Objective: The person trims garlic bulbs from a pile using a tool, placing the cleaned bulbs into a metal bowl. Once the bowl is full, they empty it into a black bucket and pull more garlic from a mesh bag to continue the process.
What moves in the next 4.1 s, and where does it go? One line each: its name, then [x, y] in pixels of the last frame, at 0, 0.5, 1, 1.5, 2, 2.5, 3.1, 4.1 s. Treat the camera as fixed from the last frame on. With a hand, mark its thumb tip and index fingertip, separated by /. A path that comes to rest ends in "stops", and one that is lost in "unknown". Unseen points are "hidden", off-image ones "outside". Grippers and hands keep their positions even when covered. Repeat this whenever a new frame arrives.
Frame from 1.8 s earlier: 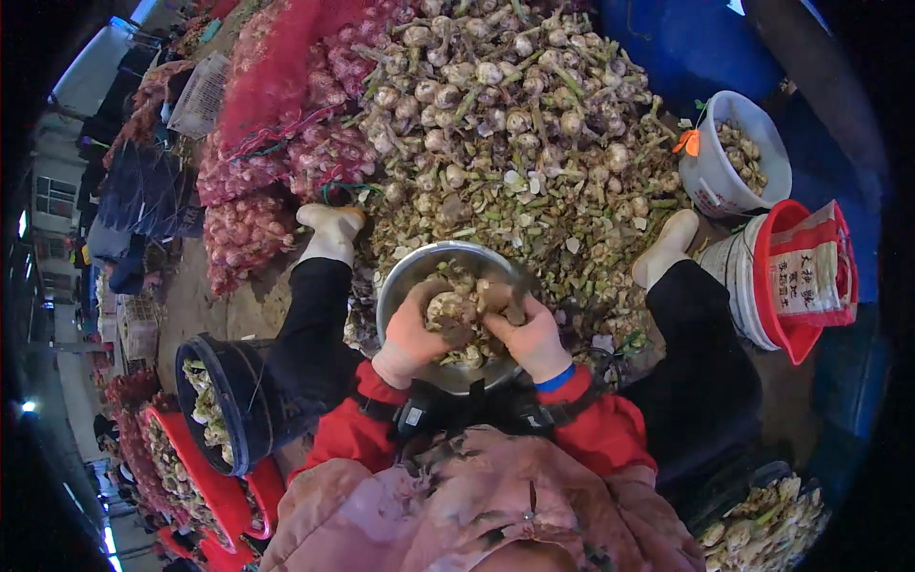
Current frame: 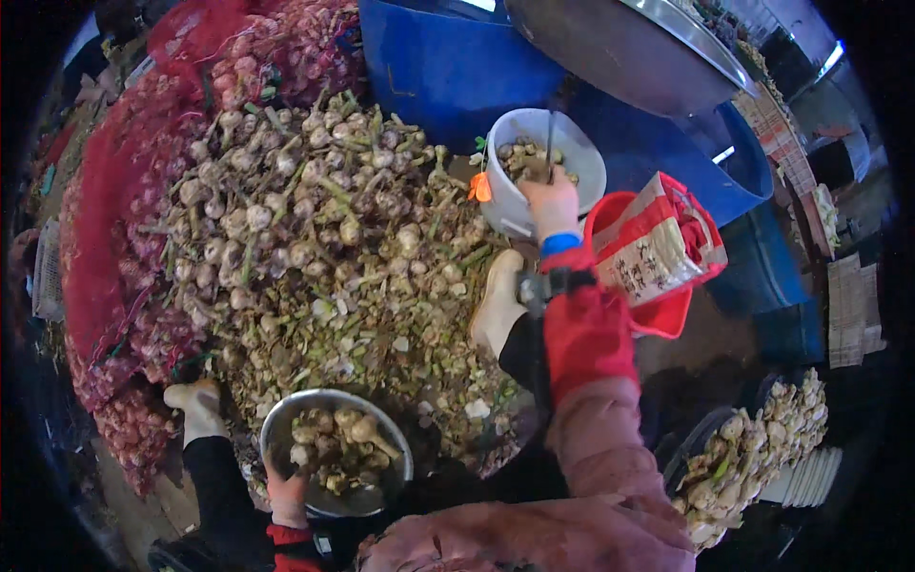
wooden-handled trimming knife: [550, 150] [523, 133] [512, 244] [385, 449] [363, 439] [413, 377] [402, 389] [365, 456]
garlic bulb with stalk: [300, 455] [305, 441] [331, 382] [311, 468] [280, 490] [292, 473] hidden hidden
garlic bulb with stalk: hidden hidden hidden hidden hidden hidden [270, 319] [325, 464]
left hand: [306, 461]/[277, 435] [314, 442]/[299, 423] [349, 382]/[337, 348] [346, 465]/[307, 408] [311, 486]/[286, 436] [296, 459]/[267, 431] [282, 328]/[276, 311] [352, 477]/[316, 437]
right hand: [521, 178]/[533, 162] [512, 163]/[514, 160] [455, 261]/[457, 254] [378, 461]/[363, 442] [366, 456]/[358, 441] [395, 413]/[393, 401] [377, 418]/[377, 407] [379, 452]/[364, 439]

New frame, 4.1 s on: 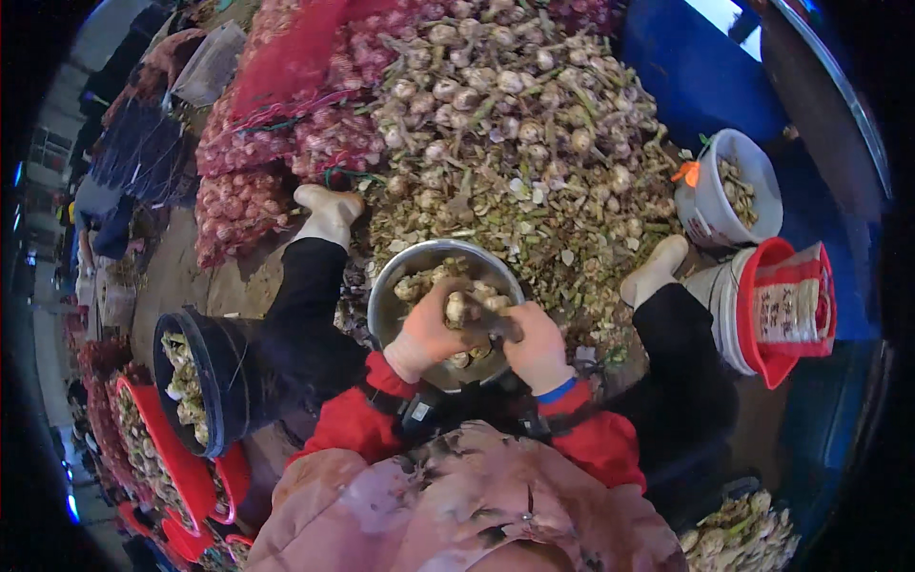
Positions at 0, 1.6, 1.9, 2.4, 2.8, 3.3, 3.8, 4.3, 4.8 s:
wooden-handled trimming knife: [493, 326] [532, 295] [540, 291] [637, 292] [694, 309] [492, 317] [464, 332] [503, 325] [542, 304]
garlic bulb with stalk: hidden hidden [466, 203] [564, 276] [625, 285] [505, 292] [474, 308] [422, 273] [438, 308]
left hand: [480, 333]/[465, 281] [464, 224]/[457, 191] [464, 219]/[469, 200] [563, 254]/[560, 259] [567, 270]/[564, 193] [518, 323]/[511, 269] [492, 338]/[480, 291] [442, 269]/[446, 263] [469, 309]/[464, 277]
right hand: [508, 329]/[504, 310] [501, 314]/[504, 310] [512, 307]/[515, 298] [585, 283]/[597, 257] [646, 295]/[647, 277] [525, 329]/[527, 308] [502, 332]/[499, 316] [513, 325]/[514, 309] [531, 307]/[537, 300]

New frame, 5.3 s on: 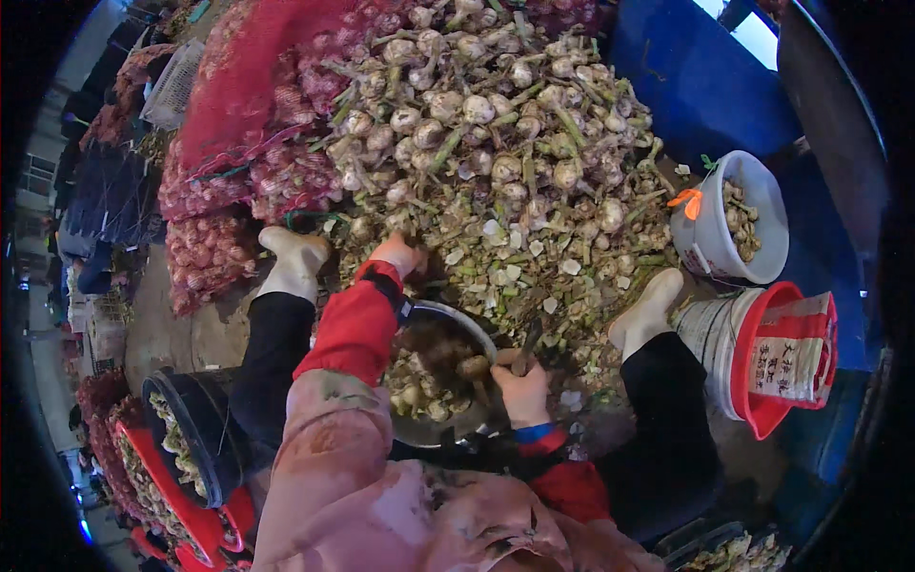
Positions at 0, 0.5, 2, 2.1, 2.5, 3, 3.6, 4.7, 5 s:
wooden-handled trimming knife: [526, 347] [519, 359] [475, 370] [503, 370] [517, 348] [515, 347] [493, 389] [468, 396] [482, 365]
white garlic bulb with stalk: [412, 252] [457, 368] [398, 396] [395, 398] hidden hidden hidden hidden hidden
garlic bulb with stalk: hidden hidden hidden hidden hidden [424, 250] [450, 392] [362, 373] [394, 369]
left hand: [418, 248]/[404, 233] [450, 397]/[458, 339] [392, 419]/[406, 375] [393, 413]/[402, 361] [417, 245]/[412, 231] [431, 256]/[426, 246] [460, 417]/[455, 359] [349, 373]/[383, 348] [364, 379]/[400, 353]
right hand: [496, 364]/[501, 354] [475, 373]/[481, 348] [473, 388]/[475, 366] [490, 376]/[495, 359] [485, 368]/[491, 359] [486, 354]/[493, 339] [464, 411]/[465, 373] [475, 394]/[477, 383] [471, 375]/[475, 361]

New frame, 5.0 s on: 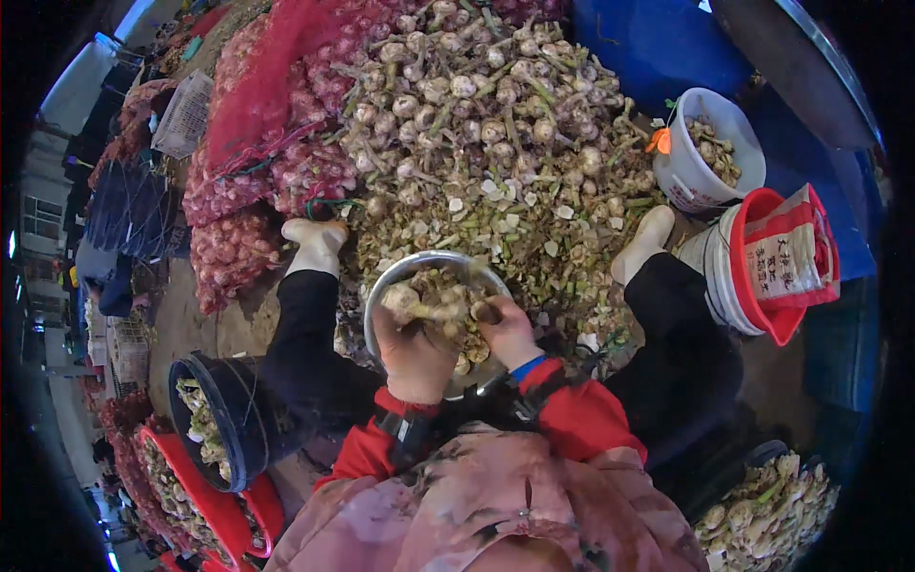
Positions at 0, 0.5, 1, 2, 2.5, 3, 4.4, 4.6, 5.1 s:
wooden-handled trimming knife: [483, 306] [509, 297] [526, 289] [436, 352] [513, 305] [491, 315] [439, 346] [450, 349] [465, 339]
garlic bulb with stalk: hidden [362, 212] [429, 220] [436, 331] [376, 323] [393, 308] hidden hidden hidden
garlic bulb with stalk: hidden hidden hidden hidden hidden hidden [432, 317] [433, 325] [400, 312]
left hand: [373, 313]/[404, 289] [394, 218]/[381, 214] [440, 217]/[431, 211] [455, 360]/[434, 307] [393, 323]/[386, 295] [440, 317]/[417, 287] [460, 343]/[431, 298] [461, 349]/[432, 307] [402, 335]/[405, 303]
right hand: [474, 318]/[476, 303] [484, 316]/[489, 309] [492, 301]/[494, 290] [476, 345]/[470, 334] [504, 307]/[510, 296] [480, 327]/[481, 310] [470, 343]/[465, 326] [474, 333]/[468, 320] [474, 343]/[467, 325]

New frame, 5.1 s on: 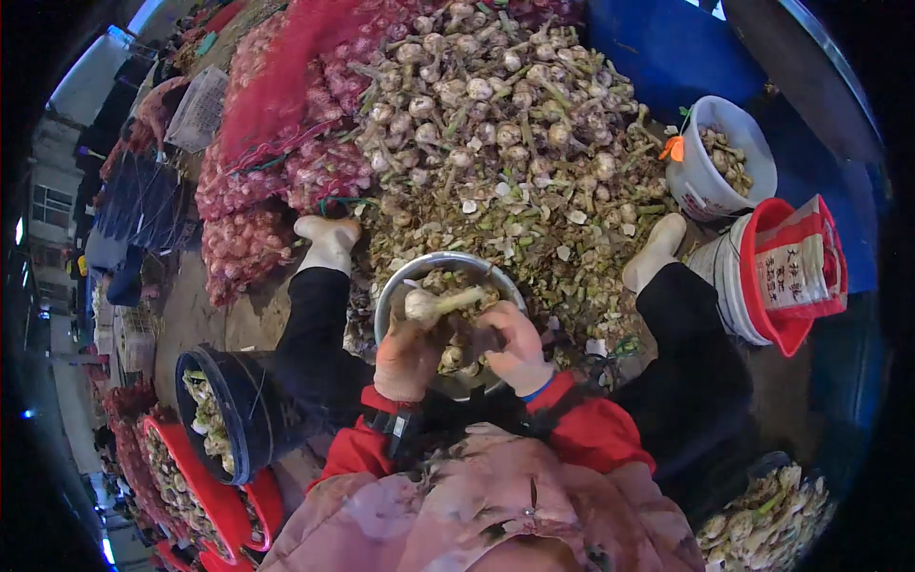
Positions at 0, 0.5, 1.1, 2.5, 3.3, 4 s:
wooden-handled trimming knife: [483, 337] [529, 305] [530, 312] [479, 332] [518, 311] [511, 312]
garlic bulb with stalk: [422, 306] [434, 326] hidden hidden hidden hidden
garlic bulb with stalk: hidden hidden [394, 213] [410, 308] hidden hidden
garlic bulb with stalk: hidden hidden hidden [388, 208] [393, 208] [438, 257]
left hand: [422, 329]/[426, 297] [419, 316]/[407, 287] [404, 232]/[400, 230] [418, 317]/[413, 284] [379, 216]/[380, 202] [457, 266]/[438, 233]
right hand: [492, 342]/[486, 323] [513, 320]/[516, 311] [506, 323]/[510, 315] [482, 339]/[478, 321] [495, 321]/[496, 310] [498, 312]/[502, 303]

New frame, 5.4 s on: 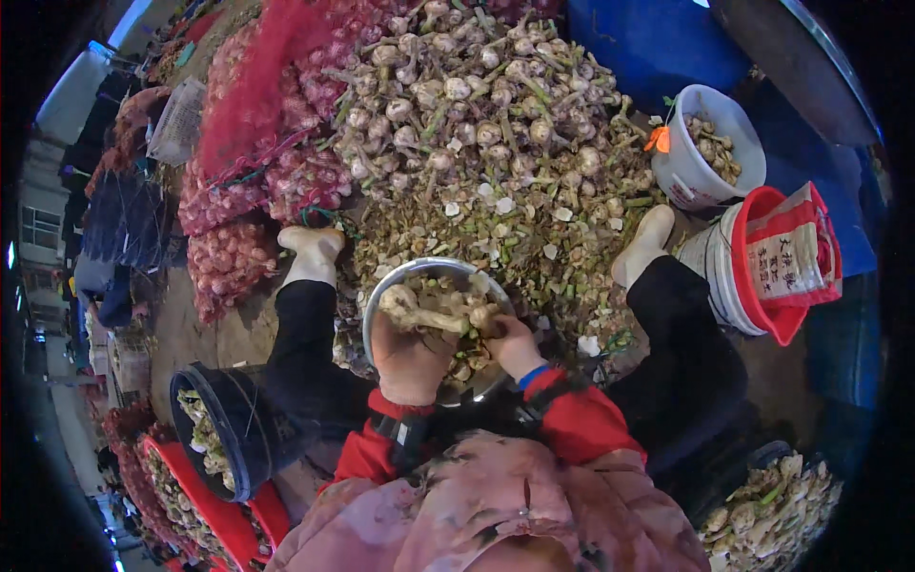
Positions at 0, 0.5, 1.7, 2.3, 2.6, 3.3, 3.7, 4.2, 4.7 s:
wooden-handled trimming knife: [489, 326] [498, 309] [491, 317] [503, 311] [497, 313] [510, 305] [438, 348] [528, 316] [459, 325]
garlic bulb with stalk: hidden [422, 170] [393, 313] [399, 313] hidden hidden hidden hidden hidden
garlic bulb with stalk: hidden hidden hidden hidden hidden [447, 261] [437, 328] [443, 351] [388, 312]
left hand: [410, 314]/[419, 286] [426, 173]/[406, 164] [410, 319]/[402, 294] [414, 312]/[414, 279] [432, 161]/[412, 125] [451, 281]/[436, 237] [458, 354]/[438, 306] [463, 357]/[431, 312] [371, 309]/[391, 291]
right hand: [485, 334]/[487, 317] [482, 321]/[483, 313] [487, 321]/[491, 308] [493, 326]/[496, 313] [486, 323]/[488, 312] [481, 315]/[485, 307] [472, 349]/[469, 336] [516, 314]/[516, 306] [455, 336]/[460, 318]

